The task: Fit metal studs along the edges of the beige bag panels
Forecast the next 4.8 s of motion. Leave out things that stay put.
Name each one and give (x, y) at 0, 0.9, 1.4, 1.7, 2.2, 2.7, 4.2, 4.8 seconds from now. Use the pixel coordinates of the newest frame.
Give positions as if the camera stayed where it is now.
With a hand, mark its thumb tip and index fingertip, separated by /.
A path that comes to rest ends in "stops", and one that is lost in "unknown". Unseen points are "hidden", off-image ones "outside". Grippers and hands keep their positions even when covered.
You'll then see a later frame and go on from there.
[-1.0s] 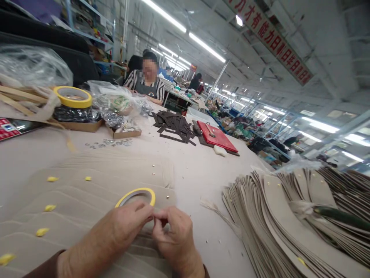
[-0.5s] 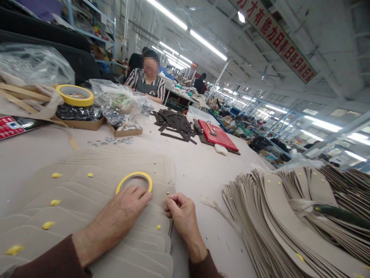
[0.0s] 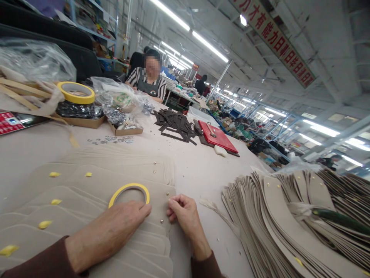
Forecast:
thin yellow tape roll: (129, 200) (132, 200) (134, 201) (136, 202) (139, 204) (136, 202) (131, 194) (128, 197)
right hand: (170, 202)/(168, 205) (166, 221)/(165, 213) (163, 224)/(159, 226) unknown

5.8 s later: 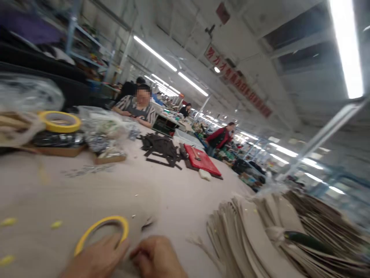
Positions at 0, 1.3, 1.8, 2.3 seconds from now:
thin yellow tape roll: (102, 236) outside stops
stack of beige bag panels: (64, 247) hidden hidden outside

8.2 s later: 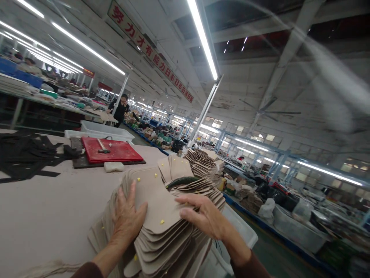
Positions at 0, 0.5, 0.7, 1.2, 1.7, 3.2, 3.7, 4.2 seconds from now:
stack of beige bag panels: (159, 212) (150, 212) (144, 208) (147, 208) (153, 209) (154, 184) stops
right hand: (180, 206)/(175, 199) (200, 230)/(189, 204) (198, 224)/(188, 207) (199, 201)/(190, 197) (191, 211)/(186, 206) unknown

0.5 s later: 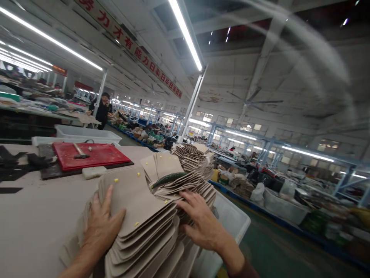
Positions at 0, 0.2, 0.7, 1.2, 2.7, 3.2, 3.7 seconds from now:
stack of beige bag panels: (139, 216) (132, 213) (135, 212) (141, 213) (140, 185) stops
right hand: (189, 229)/(176, 203) (187, 222)/(175, 206) (187, 198)/(178, 195) (179, 210)/(173, 206) unknown

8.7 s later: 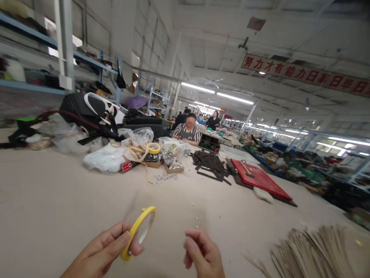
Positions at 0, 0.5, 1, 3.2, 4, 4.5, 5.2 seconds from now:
thin yellow tape roll: (139, 232) outside hidden outside outside outside outside
right hand: (192, 235)/(186, 236) outside outside unknown

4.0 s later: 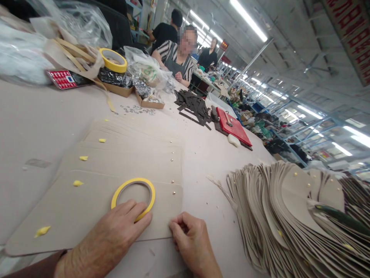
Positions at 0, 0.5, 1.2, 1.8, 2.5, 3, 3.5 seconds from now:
thin yellow tape roll: (134, 200) (133, 200) (132, 205) (133, 213) (139, 199) (139, 199) (139, 195)
left hand: (132, 218)/(147, 222) (130, 218)/(148, 222) (137, 229)/(152, 206) (138, 231)/(150, 235) (135, 220)/(151, 223) (137, 218)/(152, 223) (141, 214)/(156, 212)
right hand: (173, 225)/(171, 235) (179, 227)/(176, 232) (169, 229)/(163, 229) (163, 232)/(155, 238) (174, 201)/(172, 208) (179, 202)/(178, 200) (175, 203)/(170, 208)

